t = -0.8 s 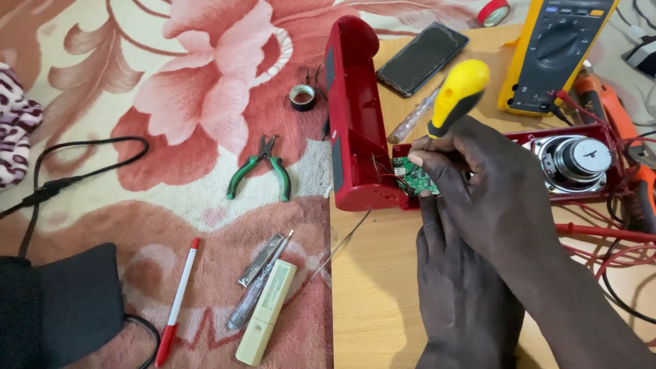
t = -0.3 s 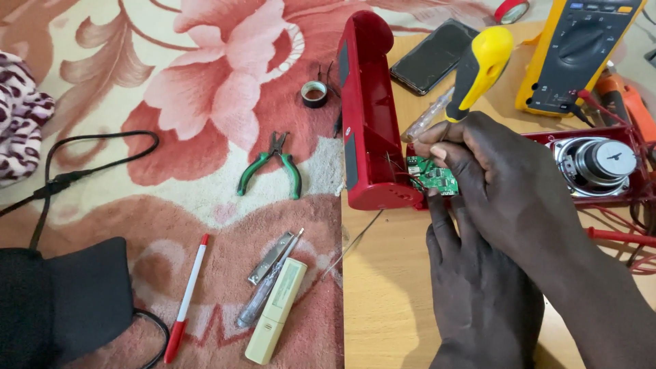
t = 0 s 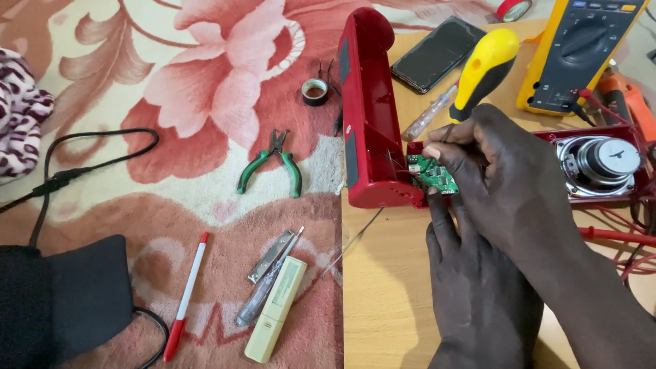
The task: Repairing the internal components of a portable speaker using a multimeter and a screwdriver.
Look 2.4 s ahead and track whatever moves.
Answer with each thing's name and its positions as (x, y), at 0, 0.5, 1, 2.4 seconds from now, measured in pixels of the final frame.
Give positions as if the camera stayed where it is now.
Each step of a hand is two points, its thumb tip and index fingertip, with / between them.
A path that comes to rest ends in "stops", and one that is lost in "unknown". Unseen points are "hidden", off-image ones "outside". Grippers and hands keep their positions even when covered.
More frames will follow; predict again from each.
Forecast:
yellow and black screwdriver: (477, 83) (498, 70) (528, 83) (606, 73)
right hand: (433, 150)/(443, 143) (436, 144)/(459, 141) (462, 117)/(432, 122) (561, 111)/outside

